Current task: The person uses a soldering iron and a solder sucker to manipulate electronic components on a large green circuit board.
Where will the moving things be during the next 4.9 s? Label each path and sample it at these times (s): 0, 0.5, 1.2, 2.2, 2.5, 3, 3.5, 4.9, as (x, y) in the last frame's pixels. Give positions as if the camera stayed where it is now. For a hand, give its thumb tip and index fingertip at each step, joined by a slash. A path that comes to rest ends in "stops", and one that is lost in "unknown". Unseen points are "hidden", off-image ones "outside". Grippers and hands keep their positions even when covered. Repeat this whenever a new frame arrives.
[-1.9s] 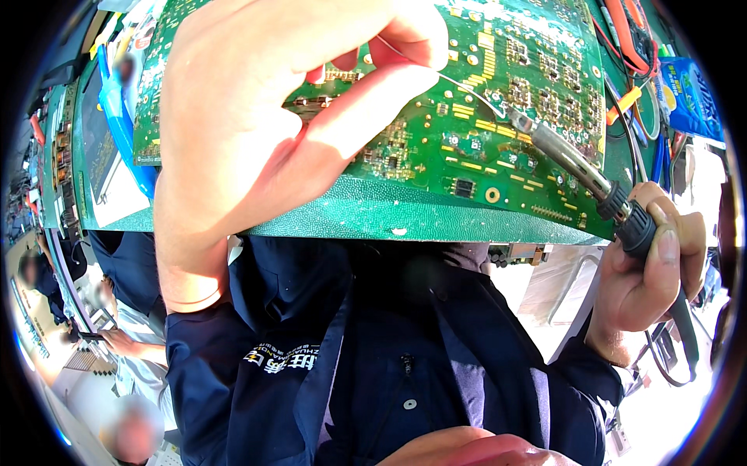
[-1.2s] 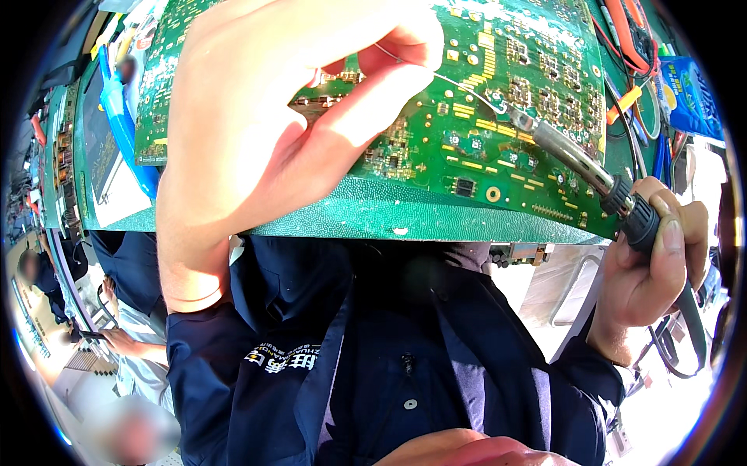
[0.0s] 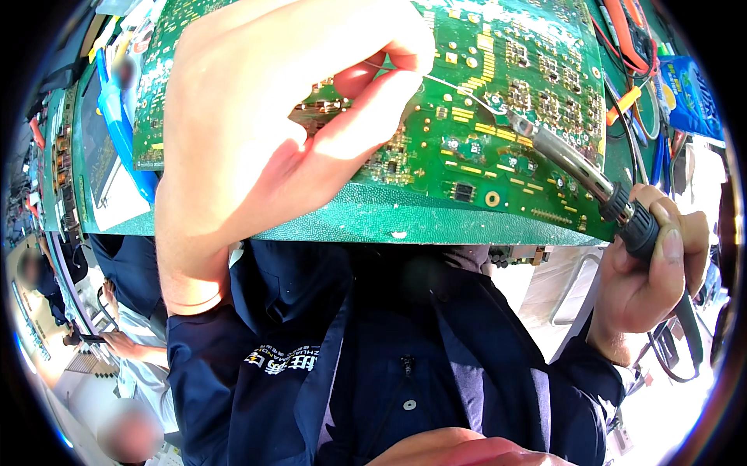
soldering iron with black handle: (614, 203) (611, 210) (611, 207) (611, 205) (611, 206) (610, 206) (609, 200) (605, 169)
silver solder wire: (435, 79) (435, 81) (437, 82) (437, 80) (434, 80) (432, 76) (411, 45) (211, 120)
left hand: (415, 80)/(429, 74) (390, 68)/(411, 64) (404, 76)/(423, 75) (405, 71)/(425, 70) (402, 70)/(422, 65) (411, 72)/(421, 65) (393, 33)/(398, 16) (268, 139)/(178, 106)
right hand: (668, 233)/(654, 210) (664, 235)/(648, 241) (664, 233)/(648, 241) (663, 226)/(649, 240) (665, 226)/(648, 239) (663, 223)/(649, 238) (662, 218)/(650, 240) (656, 185)/(640, 211)

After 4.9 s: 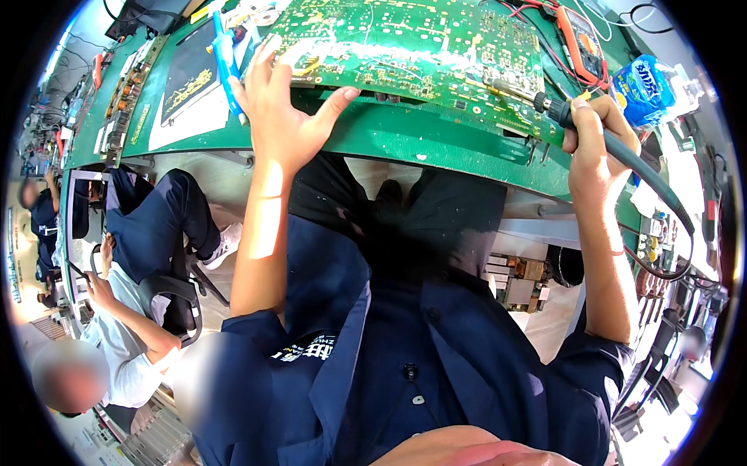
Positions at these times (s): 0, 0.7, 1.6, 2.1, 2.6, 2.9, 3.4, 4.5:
blue solder sucker: (225, 64) (225, 64) (225, 64) (233, 72) (185, 51) outside outside (454, 45)
left hand: (348, 89)/(306, 48) (344, 90)/(303, 62) (309, 76)/(273, 54) (240, 43)/(218, 57) (91, 57)/(133, 16) outside outside outside

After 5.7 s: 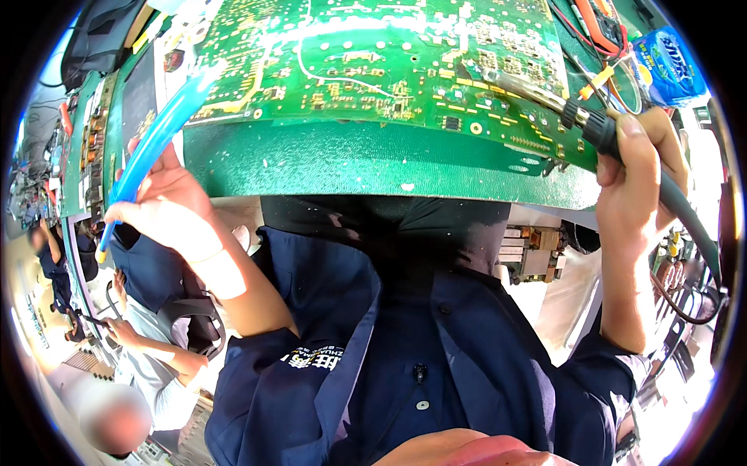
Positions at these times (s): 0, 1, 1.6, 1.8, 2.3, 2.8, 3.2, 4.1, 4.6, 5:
soldering iron with black handle: (572, 114) (604, 138) (610, 147) (610, 146) (626, 103) (584, 102) (576, 96) (579, 114) (544, 144) (538, 148)
blue solder sucker: (158, 137) (163, 167) (164, 170) (165, 171) (172, 151) (146, 137) (126, 134) (156, 72) (163, 66) (163, 66)
left hand: (105, 227)/(118, 156) (108, 205)/(129, 160) (106, 207)/(130, 157) (107, 208)/(130, 158) (111, 206)/(131, 158) (101, 208)/(123, 155) (136, 110)/(118, 109) (159, 76)/(165, 58) (159, 92)/(158, 71) (270, 88)/(221, 55)
right hand: (626, 116)/(617, 149) (653, 137)/(639, 133) (646, 142)/(638, 139) (636, 143)/(637, 120) (683, 120)/(650, 91) (637, 157)/(648, 112) (626, 147)/(633, 103) (628, 162)/(634, 125) (602, 187)/(612, 165) (568, 197)/(577, 170)

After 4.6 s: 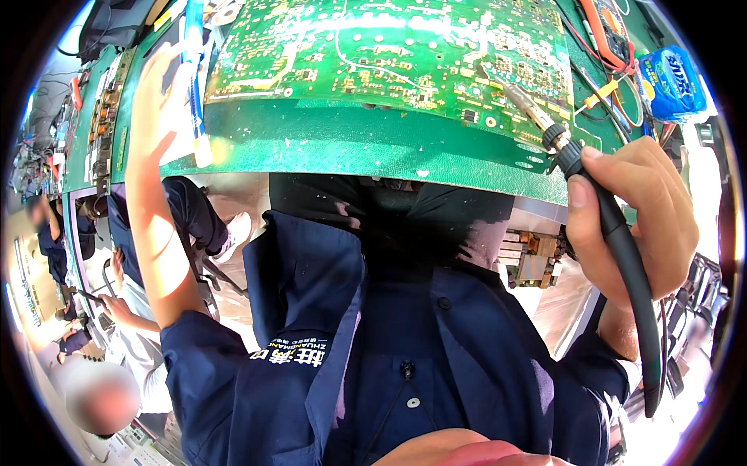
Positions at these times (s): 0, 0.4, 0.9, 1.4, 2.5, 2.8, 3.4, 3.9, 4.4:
soldering iron with black handle: (556, 137) (550, 141) (551, 150) (550, 156) (554, 152) (554, 156) (555, 155) (587, 162) (628, 129)
large green circuit board: (397, 47) (397, 47) (418, 63) (422, 56) (417, 73) (414, 76) (416, 78) (419, 77) (425, 79)
left hand: (191, 58)/(192, 39) (313, 64)/(269, 27) (299, 44)/(274, 16) (298, 34)/outside outside outside outside stops
right hand: (604, 180)/(612, 157) (574, 186)/(583, 159) (563, 207)/(572, 167) (556, 211)/(570, 184) (567, 210)/(577, 172) (571, 198)/(570, 178) (570, 189)/(570, 177) (607, 216)/(615, 170) (673, 151)/(656, 122)

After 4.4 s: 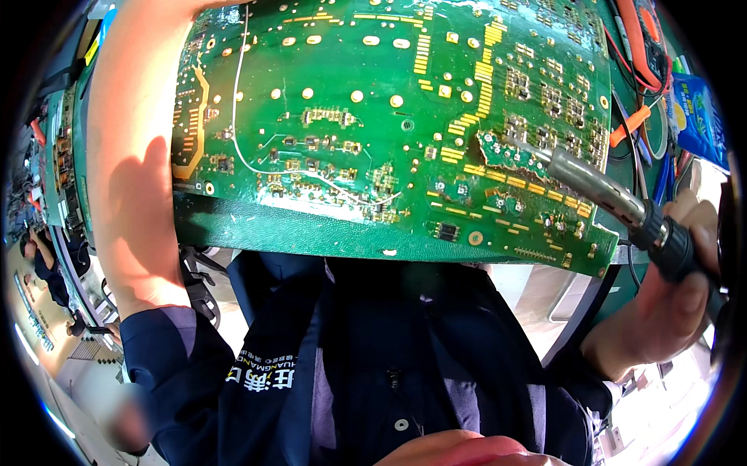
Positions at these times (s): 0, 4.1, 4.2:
soldering iron with black handle: (649, 226) (609, 57) (617, 56)
large green circuit board: (373, 100) (391, 84) (393, 83)

